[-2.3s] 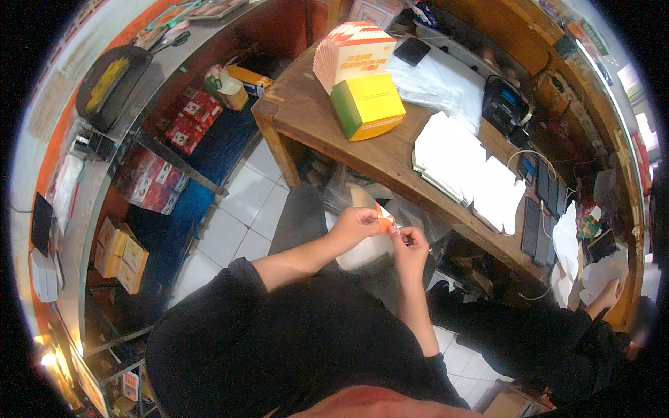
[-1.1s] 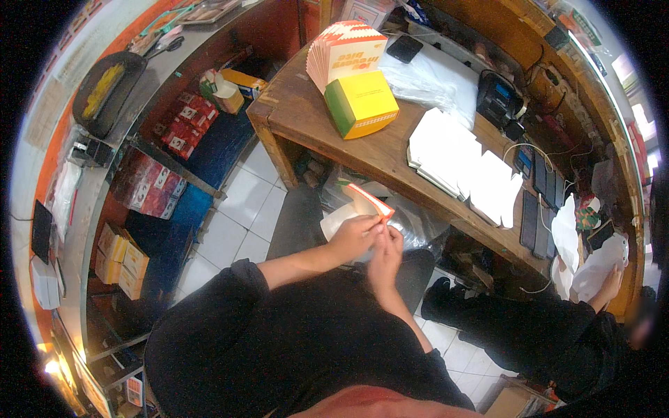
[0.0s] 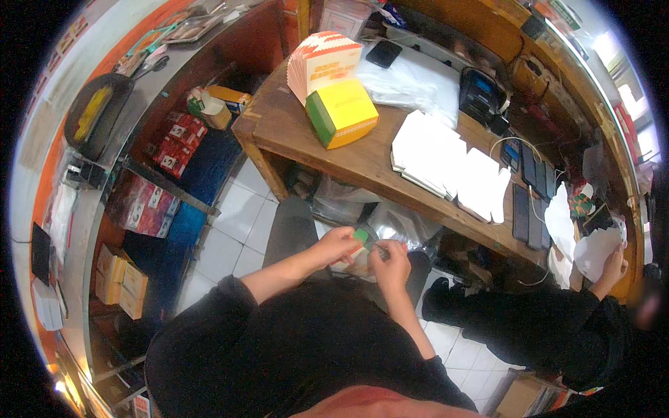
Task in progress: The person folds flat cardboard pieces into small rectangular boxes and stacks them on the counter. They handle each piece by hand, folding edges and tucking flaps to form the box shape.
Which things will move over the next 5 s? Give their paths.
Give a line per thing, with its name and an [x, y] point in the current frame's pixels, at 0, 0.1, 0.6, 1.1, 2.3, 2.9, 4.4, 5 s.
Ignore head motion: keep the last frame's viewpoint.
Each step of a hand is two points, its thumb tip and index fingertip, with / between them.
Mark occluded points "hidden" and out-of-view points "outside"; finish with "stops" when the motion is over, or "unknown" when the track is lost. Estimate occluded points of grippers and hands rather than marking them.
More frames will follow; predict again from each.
yellow, green and orange cardboard box: [366, 249] [377, 238] [370, 243] [371, 247] [367, 251] [385, 235] [353, 194] [334, 84]
left hand: [360, 243]/[356, 247] [359, 243]/[358, 247] [356, 262]/[367, 262] [356, 264]/[366, 262] [350, 271]/[353, 273] [384, 207]/[388, 180] [337, 171]/[346, 160] [279, 157]/[281, 143]
right hand: [375, 251]/[378, 247] [371, 254]/[372, 250] [368, 262]/[367, 260] [367, 263]/[366, 259] [359, 265]/[358, 261] [422, 188]/[414, 182] [391, 215]/[417, 172] [334, 119]/[355, 87]

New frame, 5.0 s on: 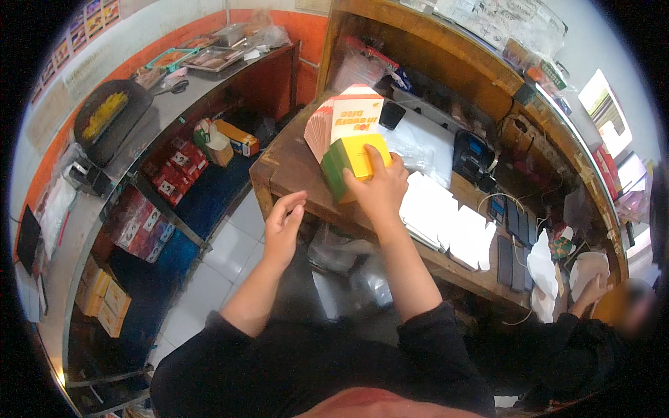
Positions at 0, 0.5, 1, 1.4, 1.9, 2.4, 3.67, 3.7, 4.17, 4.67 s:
yellow, green and orange cardboard box blank: [446, 217] [446, 217] [448, 216] [483, 217] [395, 287] [374, 291] [371, 276] [371, 276] [378, 281] [389, 280]
left hand: [301, 205]/[302, 192] [301, 213]/[304, 203] [330, 226]/[333, 216] [341, 240]/[344, 225] [365, 275]/[362, 270] [362, 296]/[368, 283] [348, 270]/[349, 264] [349, 271]/[350, 264] [356, 274]/[353, 269] [368, 287]/[370, 284]
right hand: [350, 177]/[371, 149] [364, 196]/[388, 160] [421, 226]/[420, 215] [466, 216]/[464, 201] [385, 288]/[386, 285] [370, 292]/[370, 287] [361, 287]/[363, 284] [361, 287]/[363, 284] [365, 287]/[365, 287] [369, 291]/[371, 284]

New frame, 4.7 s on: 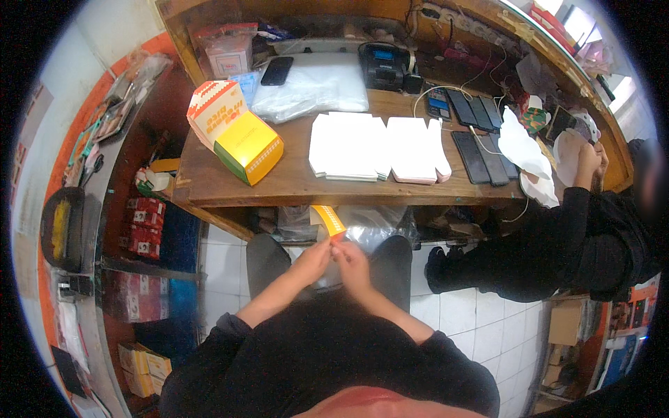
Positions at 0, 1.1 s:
yellow, green and orange cardboard box blank: [331, 238] [325, 267]
left hand: [330, 249]/[333, 244] [326, 278]/[325, 274]
right hand: [332, 253]/[331, 245] [337, 284]/[330, 281]

